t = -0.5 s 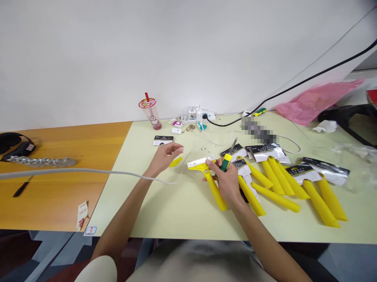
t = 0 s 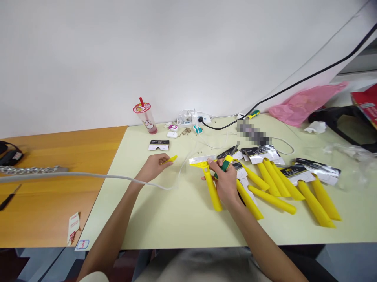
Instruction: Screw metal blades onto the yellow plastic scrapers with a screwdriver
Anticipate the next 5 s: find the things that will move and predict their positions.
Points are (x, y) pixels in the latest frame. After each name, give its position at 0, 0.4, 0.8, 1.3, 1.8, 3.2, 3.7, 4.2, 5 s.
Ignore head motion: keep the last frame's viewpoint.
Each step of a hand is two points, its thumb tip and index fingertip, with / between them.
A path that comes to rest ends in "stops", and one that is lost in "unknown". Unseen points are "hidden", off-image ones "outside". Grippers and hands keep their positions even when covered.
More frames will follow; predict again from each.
green and yellow screwdriver: (228, 160) (219, 159) (221, 154) (223, 156) (227, 156) (229, 157) (228, 157) stops
yellow blade clamp plate: (171, 160) (192, 146) (201, 149) (202, 151) (207, 153) (205, 157) (205, 159) (205, 158) (204, 155)
metal scraper blade: (199, 160) (193, 163) (193, 159) hidden hidden (204, 150) (207, 153) (207, 152) (205, 149)
left hand: (176, 162)/(171, 165) (188, 150)/(192, 155) (192, 148)/(201, 155) (202, 153)/(204, 153) (206, 153)/(207, 152) (204, 152)/(202, 151) (206, 155)/(205, 154) (205, 153)/(204, 156) (205, 152)/(200, 154)
right hand: (208, 159)/(218, 166) (201, 162)/(211, 167) (201, 157)/(212, 163) (204, 157)/(214, 163) (208, 156)/(217, 162) (207, 160)/(219, 162) stops

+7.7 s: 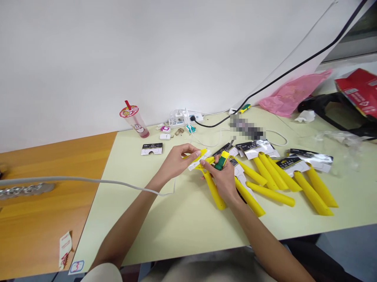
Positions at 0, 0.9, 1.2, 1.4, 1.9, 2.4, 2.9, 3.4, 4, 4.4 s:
green and yellow screwdriver: (224, 157) (226, 157) (225, 156) (223, 156) (220, 157) (221, 157) (217, 157) (210, 158) (212, 158) (214, 158)
yellow blade clamp plate: (200, 154) (197, 158) (196, 159) (191, 158) (197, 163) (202, 164) (202, 163) (199, 162) stops
metal scraper blade: (199, 161) (209, 161) (206, 159) (203, 159) (200, 158) (203, 154) (199, 154) (199, 152) (200, 156) (203, 157)
left hand: (203, 153)/(201, 156) (200, 162)/(203, 165) (203, 158)/(204, 160) (204, 158)/(200, 159) (201, 166)/(196, 163) (206, 164)/(197, 164) (203, 166)/(193, 162) (204, 159)/(191, 160) (195, 157)/(193, 164) (198, 158)/(198, 162)
right hand: (199, 163)/(215, 163) (211, 156)/(218, 160) (210, 157)/(217, 161) (208, 157)/(215, 162) (202, 161)/(213, 164) (206, 158)/(213, 163) (201, 163)/(207, 163) (197, 165)/(199, 162) (194, 166)/(206, 166) (196, 164)/(207, 166)

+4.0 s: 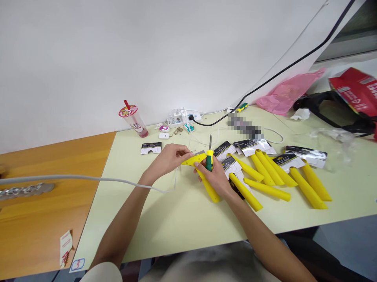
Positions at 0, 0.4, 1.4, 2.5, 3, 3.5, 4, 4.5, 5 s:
yellow plastic scraper: (208, 184) (208, 185) (209, 183) (239, 190) (241, 192) (226, 185) (233, 188) stops
green and yellow screwdriver: (210, 155) (212, 155) (215, 154) (261, 165) (260, 166) (243, 160) (252, 163) stops
yellow blade clamp plate: (194, 160) (197, 160) (197, 159) (235, 162) (235, 163) (220, 159) (228, 160) stops
metal scraper blade: (198, 154) (201, 154) (199, 154) (235, 156) (235, 159) (220, 154) (228, 155) stops
left hand: (194, 154)/(191, 161) (196, 155)/(196, 160) (199, 159)/(196, 159) (193, 154)/(191, 149) (195, 150)/(192, 151) (207, 151)/(204, 151) (193, 146)/(198, 151) (200, 153)/(199, 153) (202, 149)/(200, 151)
right hand: (193, 163)/(204, 164) (194, 161)/(205, 163) (196, 161)/(207, 162) (237, 164)/(246, 169) (238, 166)/(246, 173) (222, 159)/(230, 166) (230, 163)/(240, 169) stops

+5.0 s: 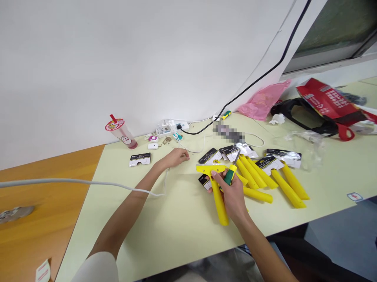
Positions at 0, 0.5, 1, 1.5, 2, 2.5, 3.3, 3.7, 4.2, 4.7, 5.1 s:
yellow plastic scraper: (218, 197) (214, 195) (214, 197) (217, 195) (227, 197) (224, 197) (200, 202) (202, 199) (203, 198) (200, 199) (199, 199)
green and yellow screwdriver: (232, 170) (229, 167) (227, 167) (234, 168) (246, 169) (239, 169) (208, 171) (213, 169) (211, 170) (206, 172) (205, 171)
yellow blade clamp plate: (210, 169) (211, 166) (206, 166) (211, 165) (220, 166) (215, 168) (189, 176) (194, 170) (194, 170) (190, 170) (190, 169)
metal scraper blade: (210, 164) (211, 161) (206, 162) (212, 161) (221, 161) (216, 163) (201, 165) (194, 166) (194, 165) (190, 165) (190, 164)
small metal screw: hidden hidden hidden (206, 166) (212, 167) (207, 168) (196, 170) (191, 170) (191, 169) stops
small metal screw: hidden hidden hidden hidden hidden (197, 149) (198, 161) (200, 169) (201, 170) (196, 169) (196, 169)
left hand: (190, 157)/(188, 160) (203, 166)/(202, 168) (194, 169)/(198, 171) (190, 153)/(190, 152) (194, 154)/(192, 153) (198, 150)/(196, 152) (195, 173)/(196, 172) (181, 154)/(188, 149) (184, 163)/(179, 167) (185, 171)/(185, 166) (188, 172)/(187, 163)
right hand: (212, 171)/(222, 176) (208, 166)/(219, 172) (205, 168)/(218, 174) (211, 168)/(224, 174) (220, 169)/(234, 175) (216, 169)/(228, 174) (187, 176)/(200, 178) (193, 172)/(205, 175) (195, 172)/(198, 172) (189, 172)/(192, 170) (188, 173)/(193, 170)

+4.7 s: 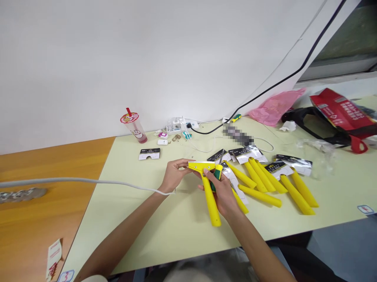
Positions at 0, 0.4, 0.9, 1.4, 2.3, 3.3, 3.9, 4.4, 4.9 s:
yellow plastic scraper: (210, 196) (209, 196) (211, 195) (204, 179) (207, 177) (180, 189) (184, 195) (187, 197) (189, 197)
green and yellow screwdriver: (219, 170) (217, 170) (222, 169) (218, 172) (224, 176) (221, 159) (198, 165) (202, 164) (202, 165)
metal scraper blade: (202, 162) (202, 161) (206, 160) (203, 163) (209, 162) (188, 155) hidden hidden hidden
left hand: (197, 167)/(195, 163) (199, 168)/(197, 161) (153, 186)/(155, 191) (208, 204)/(209, 171) (206, 190)/(213, 166) (185, 184)/(182, 158) (193, 186)/(192, 167) (199, 190)/(195, 174) (199, 186)/(195, 171)
right hand: (203, 169)/(203, 167) (201, 170)/(204, 168) (205, 169)/(210, 169) (203, 172)/(207, 176) (211, 175)/(213, 176) (200, 164)/(201, 161) (188, 166)/(193, 169) (190, 171)/(201, 171) (192, 169)/(198, 170)

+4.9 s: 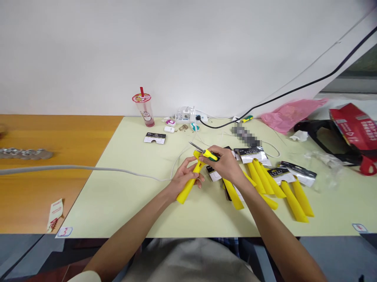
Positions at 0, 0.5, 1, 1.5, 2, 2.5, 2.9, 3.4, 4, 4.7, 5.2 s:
yellow plastic scraper: (190, 182) (184, 174) (186, 173) (187, 173) (186, 173) (187, 174) (185, 173) stops
green and yellow screwdriver: (208, 154) (219, 134) (209, 136) (206, 138) (202, 137) (203, 136) (202, 138) (202, 138) (201, 137) (207, 136) (202, 137)
left hand: (202, 174)/(199, 160) (191, 166)/(190, 154) (193, 164)/(190, 154) (194, 165)/(191, 155) (193, 166)/(189, 155) (193, 166)/(190, 156) (191, 165)/(187, 156) stops
right hand: (197, 156)/(203, 159) (214, 139)/(212, 134) (207, 139)/(206, 135) (204, 140)/(204, 135) (202, 142)/(197, 131) (199, 142)/(196, 127) (198, 142)/(196, 131) (199, 141)/(200, 136) (199, 142)/(197, 131) (198, 141)/(201, 131) (197, 142)/(199, 128)

